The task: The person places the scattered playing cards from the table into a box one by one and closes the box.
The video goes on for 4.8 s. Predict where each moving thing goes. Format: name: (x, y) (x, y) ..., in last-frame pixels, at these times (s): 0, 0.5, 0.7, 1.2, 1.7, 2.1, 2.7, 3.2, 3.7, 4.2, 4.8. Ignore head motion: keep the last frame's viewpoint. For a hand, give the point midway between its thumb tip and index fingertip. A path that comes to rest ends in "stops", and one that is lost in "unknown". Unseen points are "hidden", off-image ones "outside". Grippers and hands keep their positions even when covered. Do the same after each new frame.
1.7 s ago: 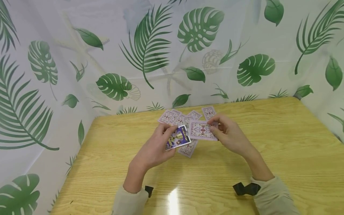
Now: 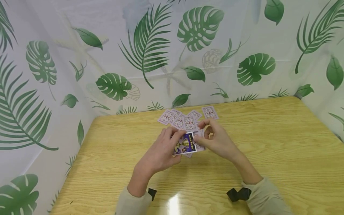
purple playing card box: (183, 145) (183, 144) (184, 144) (183, 143) (177, 137) (169, 134) stops
pink patterned playing card: (188, 153) (188, 153) (188, 153) (188, 153) (188, 153) (188, 153) (185, 146) (196, 150) (205, 154) (210, 157) (210, 152)
left hand: (187, 141) (187, 140) (187, 141) (186, 140) (180, 135) (173, 132) stops
right hand: (200, 132) (200, 132) (198, 133) (198, 131) (200, 126) (199, 140) (196, 150) (203, 153) (207, 147) (208, 149) (210, 144)

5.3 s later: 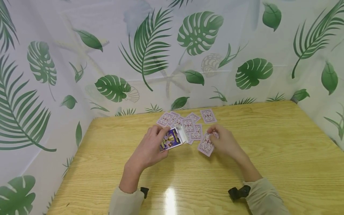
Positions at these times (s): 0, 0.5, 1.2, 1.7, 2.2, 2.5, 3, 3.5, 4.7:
pink patterned playing card: (208, 144) (202, 130) (200, 127) (197, 130) (195, 133) (196, 133) (196, 134) (196, 135) (191, 138)
left hand: (174, 136) (175, 137) (176, 138) (178, 138) stops
right hand: (212, 132) (212, 125) (210, 125) (208, 127) (207, 129) (207, 129) (208, 130) (207, 130) (202, 130)

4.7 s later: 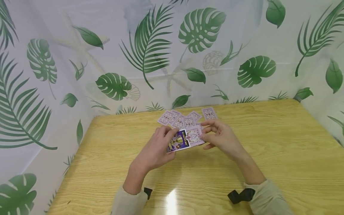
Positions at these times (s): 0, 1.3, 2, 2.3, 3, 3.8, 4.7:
purple playing card box: (177, 142) (185, 145) (182, 143) (178, 141) (175, 137) (176, 140) (177, 142)
pink patterned playing card: (210, 114) (210, 114) (210, 114) (210, 114) (210, 117) (217, 137) (219, 141)
left hand: (181, 137) (189, 142) (185, 139) (181, 138) (178, 134) (179, 138) (180, 138)
right hand: (203, 128) (199, 135) (200, 132) (206, 125) (209, 127) (220, 144) (226, 135)

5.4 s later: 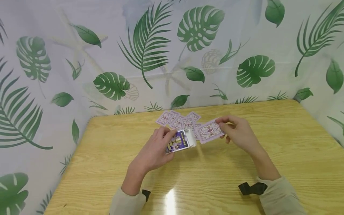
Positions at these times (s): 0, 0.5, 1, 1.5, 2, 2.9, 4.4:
purple playing card box: (176, 142) (178, 141) (179, 138) (180, 139) (181, 140) (184, 142) (177, 142)
pink patterned playing card: (210, 131) (202, 130) (200, 131) (195, 134) (192, 137) (195, 139) hidden
left hand: (180, 138) (181, 138) (182, 135) (183, 137) (185, 138) (187, 139) (180, 140)
right hand: (219, 122) (214, 124) (211, 125) (208, 126) (203, 130) (199, 132) (205, 127)

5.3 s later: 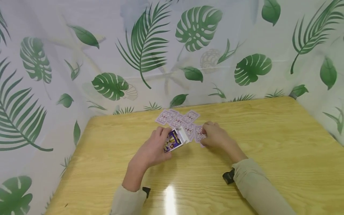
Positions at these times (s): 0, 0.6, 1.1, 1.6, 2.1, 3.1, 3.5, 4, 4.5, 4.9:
purple playing card box: (172, 141) (172, 142) (171, 138) (173, 128) (175, 129) (178, 130) (179, 130) (179, 130) (182, 130) (182, 130)
pink patterned playing card: (201, 134) (205, 144) (207, 125) (196, 116) (197, 118) (194, 123) (191, 125) (189, 126) (190, 127) hidden
pink patterned playing card: (204, 142) (210, 151) (208, 145) stops
left hand: (176, 138) (176, 139) (175, 135) (175, 126) (178, 125) (182, 126) (183, 126) (183, 127) (186, 127) (186, 127)
right hand: (205, 135) (207, 138) (213, 118) (209, 115) (209, 114) (205, 123) (203, 126) (201, 125) (198, 123) (198, 120)

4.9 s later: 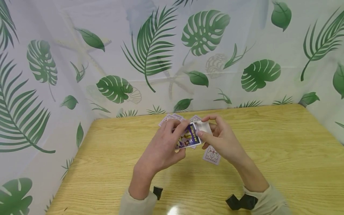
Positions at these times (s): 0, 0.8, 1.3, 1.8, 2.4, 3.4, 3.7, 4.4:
pink patterned playing card: (212, 154) (212, 154) (212, 154) (212, 154) (213, 154) (220, 157) (218, 148) (212, 123)
right hand: (203, 126) (209, 118) (209, 128) (208, 141) (211, 145) (217, 146) (219, 137) (224, 123)

